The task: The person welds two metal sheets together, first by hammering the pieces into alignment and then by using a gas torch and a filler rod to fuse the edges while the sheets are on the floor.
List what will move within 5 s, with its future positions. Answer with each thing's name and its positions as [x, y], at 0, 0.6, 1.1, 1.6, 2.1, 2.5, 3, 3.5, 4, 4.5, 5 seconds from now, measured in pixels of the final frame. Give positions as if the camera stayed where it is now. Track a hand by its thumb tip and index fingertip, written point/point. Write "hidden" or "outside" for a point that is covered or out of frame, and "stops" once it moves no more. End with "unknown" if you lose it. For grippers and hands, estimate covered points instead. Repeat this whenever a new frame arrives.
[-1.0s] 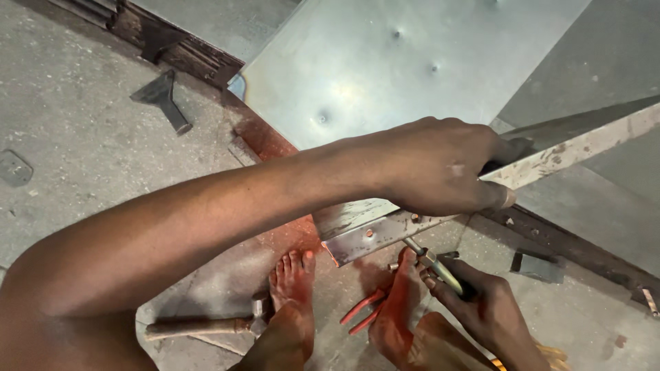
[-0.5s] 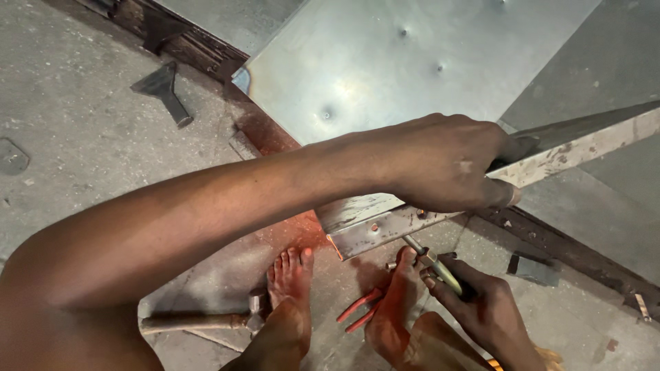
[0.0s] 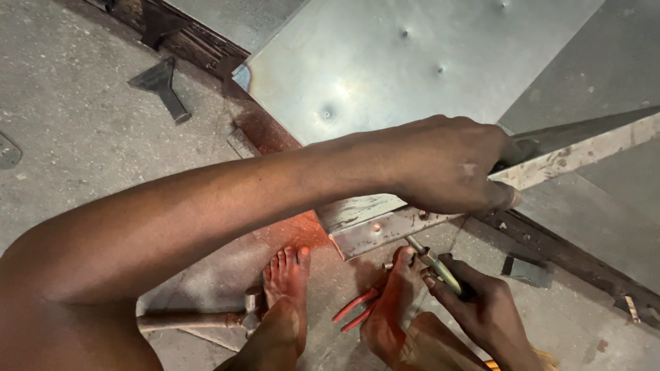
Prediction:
left hand: [505, 202]/[500, 171] [511, 201]/[515, 160] [509, 198]/[516, 157] [508, 195]/[511, 158] [507, 195]/[507, 161] [506, 198]/[519, 146] [507, 197]/[524, 148] [499, 195]/[511, 150] [504, 195]/[518, 143] [498, 201]/[515, 152] [499, 213]/[510, 168]
right hand: [431, 285]/[440, 263] [430, 285]/[438, 265] [428, 285]/[437, 266] [430, 284]/[436, 264] [426, 283]/[433, 266] [423, 282]/[432, 265] [423, 283]/[431, 267] [424, 283]/[427, 268] [426, 282]/[434, 265] stops

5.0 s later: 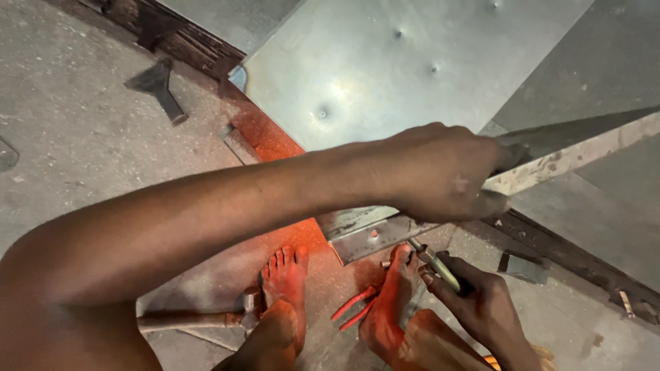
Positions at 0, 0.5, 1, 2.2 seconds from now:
gas welding torch: [433, 263] [434, 260] [635, 287] [597, 258]
stained metal sheet with folded edge: [509, 171] [509, 167] [308, 165] [369, 84]
left hand: [499, 208]/[508, 163] [487, 204]/[498, 158] [361, 63]/[345, 55] [298, 218]/[304, 212]
right hand: [429, 279]/[436, 258] [431, 280]/[440, 266] [608, 310]/[611, 321] [576, 276]/[582, 280]

